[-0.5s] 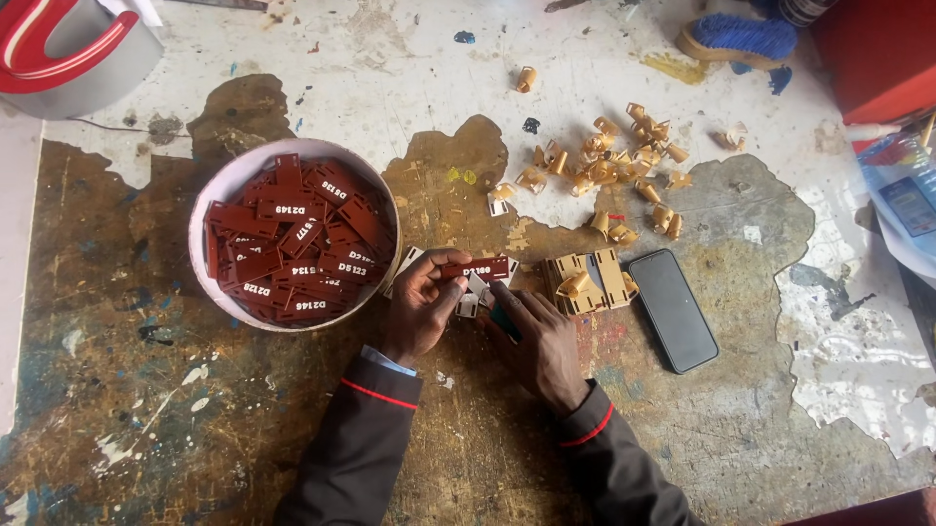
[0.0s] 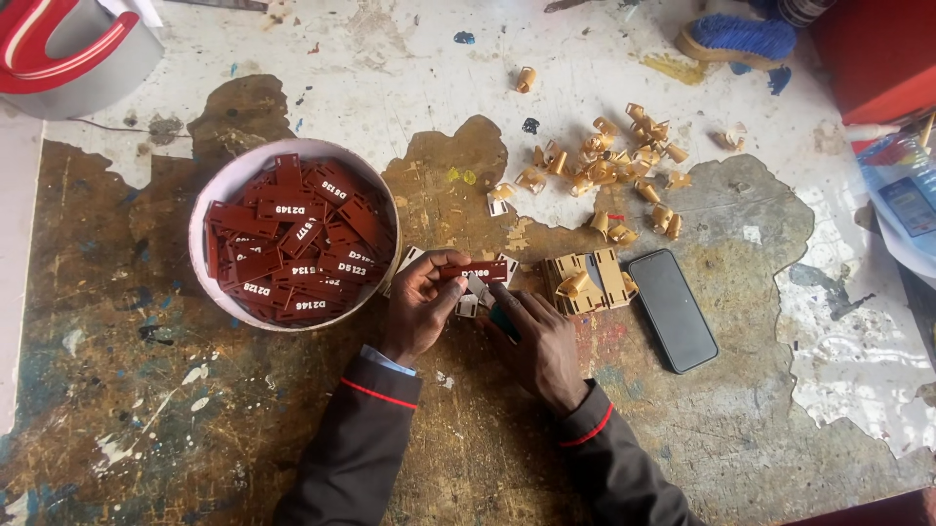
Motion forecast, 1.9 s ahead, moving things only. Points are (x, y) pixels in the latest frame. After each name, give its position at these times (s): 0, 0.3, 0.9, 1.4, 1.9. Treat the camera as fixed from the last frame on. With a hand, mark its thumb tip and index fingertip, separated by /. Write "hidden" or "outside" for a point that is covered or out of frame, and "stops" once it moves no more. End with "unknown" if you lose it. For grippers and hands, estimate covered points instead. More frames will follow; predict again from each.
dark red numbered tag: (474, 270) (471, 266) (465, 260) stops
green and red utility knife: (500, 316) (498, 316) (500, 321) (508, 334) (521, 322)
left hand: (462, 280)/(463, 263) (463, 277)/(463, 256) (455, 269)/(452, 249) (447, 264)/(444, 244) (464, 275)/(452, 251)
right hand: (482, 318)/(488, 288) (481, 319)/(486, 283) (487, 317)/(464, 308) (493, 305)/(469, 308) (520, 290)/(494, 280)

